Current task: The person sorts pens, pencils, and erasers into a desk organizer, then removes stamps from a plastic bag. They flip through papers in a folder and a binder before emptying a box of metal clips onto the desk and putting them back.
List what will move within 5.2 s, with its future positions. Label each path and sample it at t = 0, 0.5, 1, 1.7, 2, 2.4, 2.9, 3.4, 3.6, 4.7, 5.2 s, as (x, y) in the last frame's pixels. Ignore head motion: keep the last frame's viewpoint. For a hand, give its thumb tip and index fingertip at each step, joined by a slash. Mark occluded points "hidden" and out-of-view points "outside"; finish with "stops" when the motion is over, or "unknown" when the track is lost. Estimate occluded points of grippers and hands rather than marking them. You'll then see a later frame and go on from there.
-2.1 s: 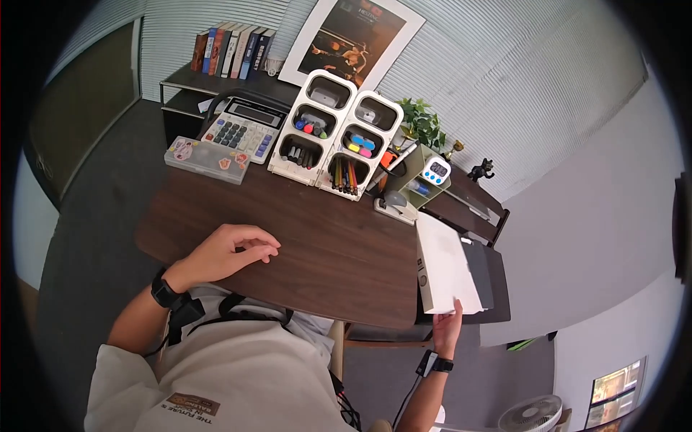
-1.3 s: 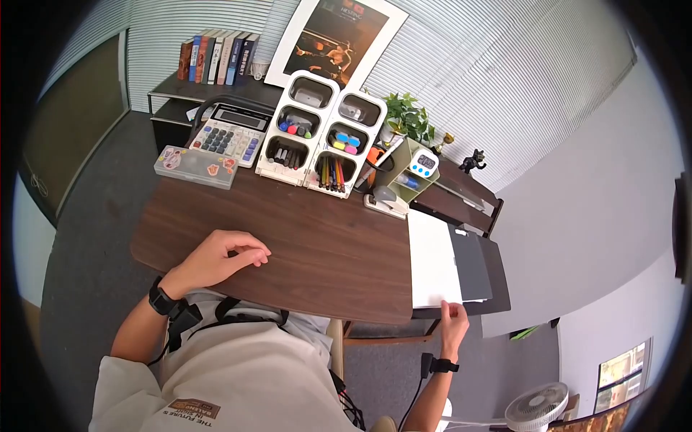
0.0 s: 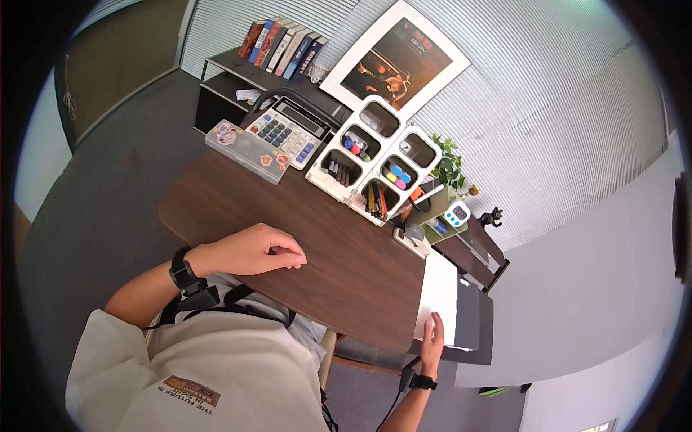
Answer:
left hand: (298, 262)/(303, 263) (298, 265)/(302, 265) (299, 267)/(303, 266) (308, 264)/(311, 266) (338, 237)/(336, 243) (344, 221)/(335, 234) (344, 227)/(332, 238) stops
right hand: (425, 322)/(432, 313) (376, 282)/(370, 275) (337, 227)/(322, 226) (351, 228)/(335, 226) (352, 227)/(337, 224) (347, 231)/(336, 230) stops

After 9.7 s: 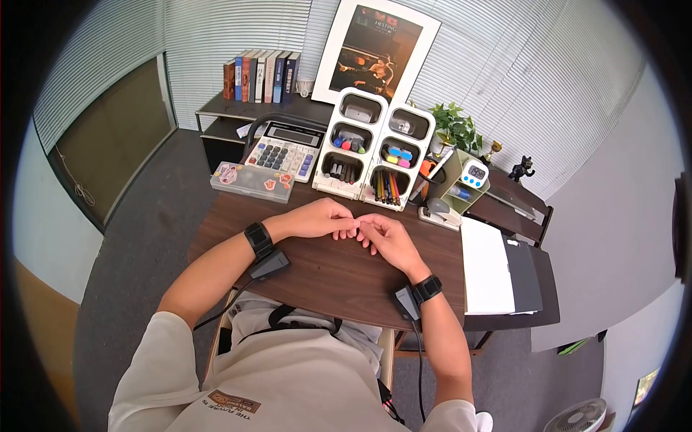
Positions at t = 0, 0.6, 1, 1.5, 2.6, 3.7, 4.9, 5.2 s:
translucent plastic box with stickers: (252, 181) (252, 181) (252, 181) (252, 181) (262, 197) (321, 226) stops
left hand: (355, 225)/(351, 237) (356, 225)/(352, 237) (358, 226)/(353, 237) (357, 228)/(354, 236) (246, 211)/(257, 185) (307, 235)/(314, 223) (288, 194)/(288, 193) (287, 191)/(287, 192)
right hand: (363, 226)/(353, 225) (362, 226)/(353, 225) (363, 225)/(354, 225) (362, 225)/(355, 226) (363, 226)/(354, 227) (352, 254)/(358, 220) stops

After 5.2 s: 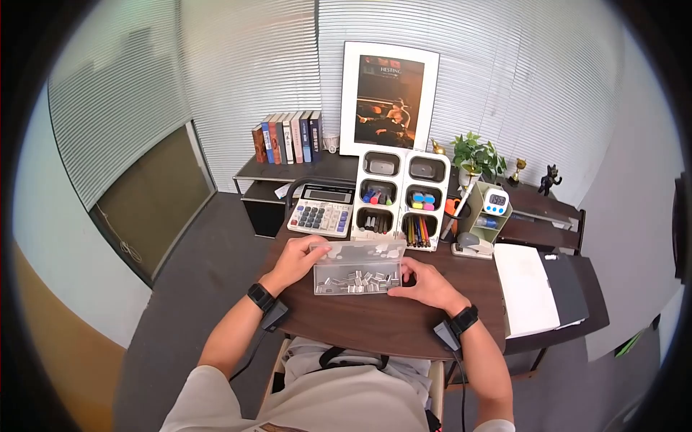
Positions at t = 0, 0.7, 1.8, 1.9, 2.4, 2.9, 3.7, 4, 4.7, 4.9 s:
translucent plastic box with stickers: (358, 274) (367, 264) (362, 261) (363, 262) (367, 263) (369, 263) (371, 263) (366, 267) (359, 265) (349, 270)
pile of small metal clips: (359, 282) (368, 270) (358, 277) (360, 278) (361, 283) (362, 286) (361, 288) (360, 301) stops
left hand: (327, 247)/(327, 248) (330, 252)/(335, 253) (331, 252)/(334, 256) (331, 253)/(333, 259) (335, 260)/(338, 259) (338, 262)/(336, 259) (335, 264)/(339, 257) (334, 259)/(331, 262) (328, 248)/(332, 257) (316, 238)/(326, 251)
right hand: (390, 295)/(395, 266) (395, 284)/(410, 279) (399, 280)/(409, 283) (399, 280)/(409, 284) (401, 279)/(408, 282) (402, 280)/(409, 281) (403, 276)/(402, 264) (404, 282)/(412, 283) (397, 284)/(395, 278) (395, 282)/(393, 284)

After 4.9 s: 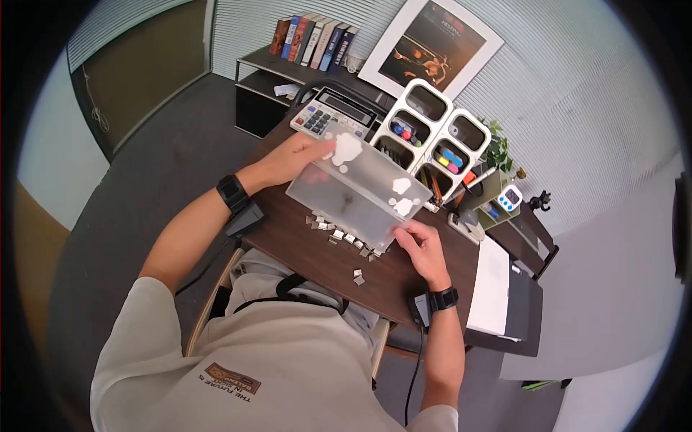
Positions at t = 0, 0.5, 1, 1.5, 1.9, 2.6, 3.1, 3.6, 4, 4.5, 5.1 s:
translucent plastic box with stickers: (351, 198) (352, 203) (366, 202) (367, 206) (375, 205) stops
pile of small metal clips: (342, 237) (342, 237) (342, 237) (342, 237) (342, 237) (342, 237) (342, 237) (342, 237) (352, 238) (365, 248) (368, 263)
left hand: (333, 148)/(334, 168) (333, 158)/(316, 181) (341, 165)/(311, 183) (338, 173)/(316, 178) (338, 177)/(334, 176) (337, 182)/(335, 179) (336, 182)/(336, 178) (310, 232)/(329, 220) (308, 273)/(350, 243) (337, 288)/(379, 262) (371, 292)/(403, 276)
right hand: (396, 230)/(392, 231) (402, 223)/(398, 245) (413, 218)/(407, 239) (413, 218)/(409, 240) (417, 218)/(413, 239) (413, 224)/(416, 230) (415, 226)/(416, 230) (424, 221)/(422, 229) (422, 222)/(418, 229) stops

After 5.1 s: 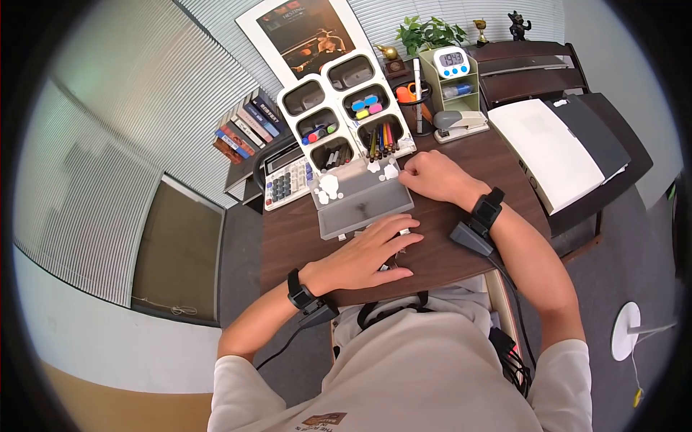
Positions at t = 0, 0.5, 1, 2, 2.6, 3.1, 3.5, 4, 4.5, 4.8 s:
pile of small metal clips: (391, 251) (381, 246) (373, 247) (388, 256) (383, 246) stops
left hand: (407, 276)/(421, 238) (378, 269)/(383, 251) (344, 273)/(347, 250) (393, 279)/(412, 242) (379, 243)/(379, 232) (268, 171)/(290, 188) (306, 179)/(317, 194) (306, 179)/(319, 193) (299, 175)/(314, 194) (300, 176)/(314, 196)
right hand: (404, 175)/(413, 182) (404, 176)/(413, 179) (405, 176)/(413, 178) (403, 177)/(412, 181) (401, 183)/(413, 183) (409, 181)/(419, 182) (410, 181)/(422, 181) (411, 178)/(422, 179) (390, 226)/(383, 216) (391, 234)/(382, 225)

